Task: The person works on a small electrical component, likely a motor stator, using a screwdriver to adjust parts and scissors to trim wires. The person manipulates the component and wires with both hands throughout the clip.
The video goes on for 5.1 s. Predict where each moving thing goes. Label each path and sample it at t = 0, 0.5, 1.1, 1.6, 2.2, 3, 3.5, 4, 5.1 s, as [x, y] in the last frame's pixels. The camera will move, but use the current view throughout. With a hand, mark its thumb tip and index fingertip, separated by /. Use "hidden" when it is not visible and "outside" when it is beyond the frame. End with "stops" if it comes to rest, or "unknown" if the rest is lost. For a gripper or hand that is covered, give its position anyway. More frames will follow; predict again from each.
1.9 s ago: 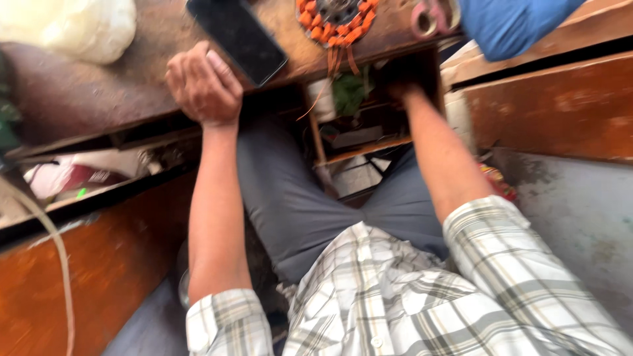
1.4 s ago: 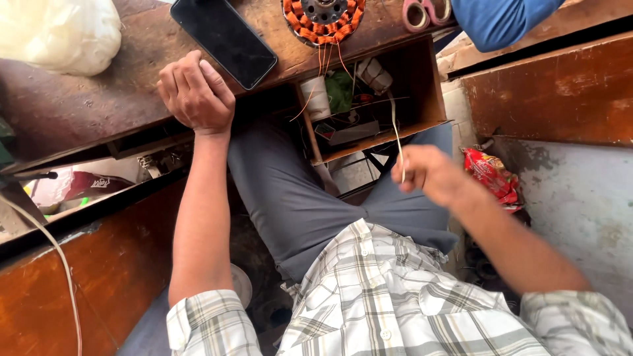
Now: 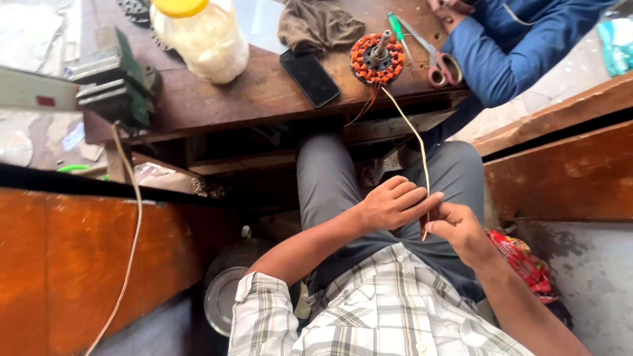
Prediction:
long cream insulation sleeve: [420, 143] [409, 59] outside [379, 0] outside [389, 17] [393, 11] [364, 6] [347, 15]
pink-handled scissors: [435, 56] [435, 56] [444, 2] [445, 11] [373, 70] [359, 44] [381, 80] [379, 67] [359, 70]
left hand: [424, 209]/[442, 191] [378, 125]/[379, 105] [340, 37]/[341, 29] [337, 40]/[332, 34] [343, 36]/[340, 29] [331, 45]/[333, 39] [326, 39]/[330, 36] [340, 60]/[342, 64] [334, 70]/[335, 72]
right hand: [432, 223]/[424, 225] [440, 173]/[439, 174] [447, 37]/[454, 15] [451, 30]/[460, 11] [383, 97]/[363, 89] [365, 56]/[349, 72] [384, 90]/[367, 99] [373, 98]/[380, 77] [364, 105]/[366, 88]

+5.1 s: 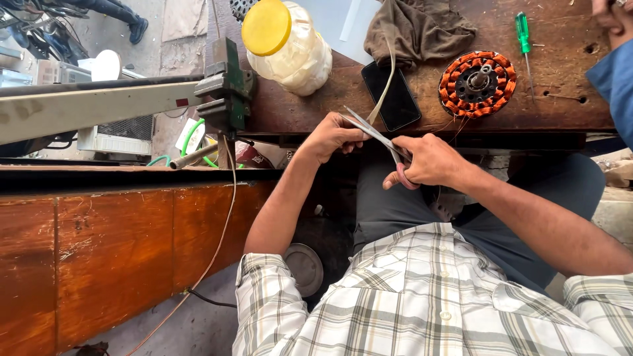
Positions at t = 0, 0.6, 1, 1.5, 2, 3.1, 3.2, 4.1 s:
long cream insulation sleeve: [391, 74] [379, 56] [380, 53] [369, 57] [366, 61] [402, 60] [409, 61] [390, 64]
pink-handled scissors: [390, 146] [407, 143] [404, 134] [403, 138] [400, 143] [398, 129] [395, 130] [392, 129]
left hand: [366, 134]/[368, 135] [350, 121]/[355, 121] [358, 106]/[362, 103] [357, 117]/[363, 117] [362, 119]/[367, 119] [364, 86]/[363, 84] [367, 95]/[366, 95] [356, 102]/[359, 102]
right hand: [384, 190]/[400, 157] [392, 173]/[405, 154] [392, 170]/[405, 148] [395, 168]/[404, 148] [392, 175]/[400, 151] [384, 142]/[387, 144] [381, 145]/[386, 140] [383, 154]/[386, 137]

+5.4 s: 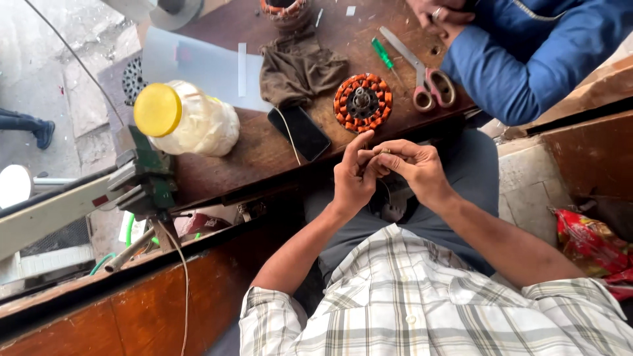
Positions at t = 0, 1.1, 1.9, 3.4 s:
orange-wound motor stator: [362, 102] [362, 102] [342, 114] [351, 97]
short cream sleeve piece: hidden [389, 105] [373, 102] [373, 102]
left hand: [378, 160]/[370, 133] [338, 146]/[338, 149] [354, 175]/[363, 191] [392, 149]/[386, 146]
right hand: [385, 163]/[377, 156] [388, 96]/[390, 94] [389, 109]/[391, 108] [416, 131]/[411, 129]

